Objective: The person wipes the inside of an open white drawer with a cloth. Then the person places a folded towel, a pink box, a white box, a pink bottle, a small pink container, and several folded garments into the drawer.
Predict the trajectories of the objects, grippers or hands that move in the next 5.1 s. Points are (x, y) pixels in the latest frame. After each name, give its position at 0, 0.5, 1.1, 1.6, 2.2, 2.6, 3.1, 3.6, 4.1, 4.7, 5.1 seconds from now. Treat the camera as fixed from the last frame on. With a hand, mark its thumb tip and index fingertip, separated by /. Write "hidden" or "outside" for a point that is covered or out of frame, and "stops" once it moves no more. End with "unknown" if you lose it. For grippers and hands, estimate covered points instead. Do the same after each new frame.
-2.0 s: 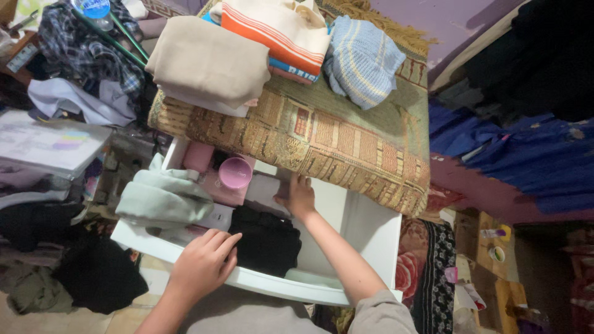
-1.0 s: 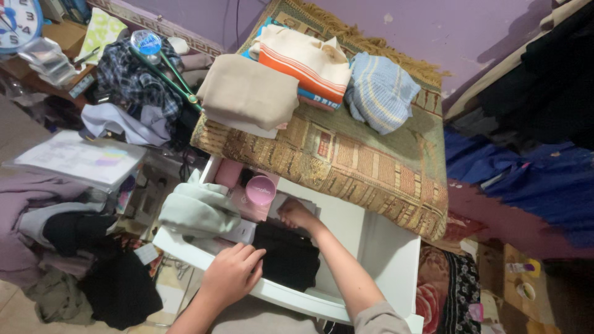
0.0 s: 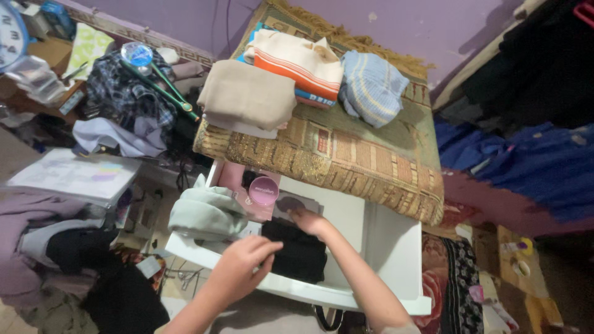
beige folded garment: (248, 93) (248, 93) (254, 90) (292, 74) (340, 226) (325, 223) (303, 216) (307, 212) (306, 217) (302, 212) (302, 212)
left hand: (271, 257)/(277, 244) (232, 134)/(225, 93) (250, 113)/(265, 83) (255, 90)/(263, 66) (324, 259)/(334, 215) (311, 218)/(314, 210) (294, 211)/(291, 203) (291, 209)/(283, 196) (296, 219)/(297, 196) (284, 247)/(280, 228) (254, 245)/(259, 232)
right hand: (289, 212)/(289, 215) (330, 256)/(331, 254) (333, 262)/(333, 263) (333, 265)/(332, 254) (356, 231)/(338, 221) (348, 216)/(335, 214) (317, 221)/(315, 211) (319, 216)/(329, 210) (293, 228)/(296, 223) (344, 165)/(331, 167) (379, 120)/(361, 123)

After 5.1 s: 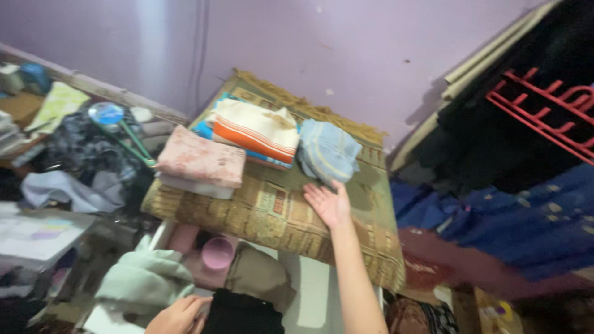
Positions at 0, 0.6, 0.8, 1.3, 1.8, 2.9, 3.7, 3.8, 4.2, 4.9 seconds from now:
light blue striped knit garment: (328, 152) (328, 147) (328, 148) (327, 159) (344, 217) (299, 302) outside outside outside (358, 327)
left hand: (204, 317)/(211, 301) (204, 317)/(208, 306) (205, 316)/(208, 306) (207, 316)/(209, 305) (224, 310)/(231, 287) (253, 324)/(267, 297) outside/(287, 314) outside/(293, 322) outside/(305, 313) outside/(345, 296)
right hand: (335, 181)/(319, 184) (348, 156)/(329, 163) (342, 156)/(329, 165) (338, 177)/(334, 174) (361, 260)/(358, 245) (341, 313)/(318, 301) (340, 322)/(317, 312) (338, 322)/(314, 313) (346, 321)/(323, 309) (390, 311)/(371, 301)

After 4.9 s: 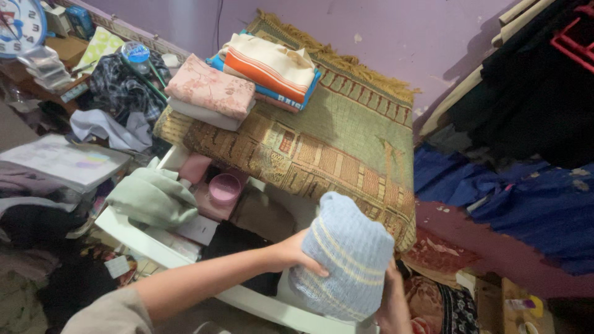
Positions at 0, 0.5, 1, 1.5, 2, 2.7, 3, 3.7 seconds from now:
light blue striped knit garment: (342, 258) (318, 269) (314, 271) (314, 272) (310, 274) (312, 275) (308, 277) (308, 282)
left hand: (322, 275)/(340, 238) (315, 266)/(324, 258) (315, 270)/(316, 271) (311, 276)/(304, 274) (303, 320)/(303, 320) (291, 316)/(284, 313) (296, 304)/(285, 299) (290, 298)/(289, 290)
right hand: (388, 262)/(372, 254) (361, 257)/(361, 246) (334, 270)/(334, 257) (308, 276)/(305, 260) (312, 286)/(297, 262) (304, 261)/(300, 236) (297, 275)/(293, 242) (297, 273)/(289, 247)

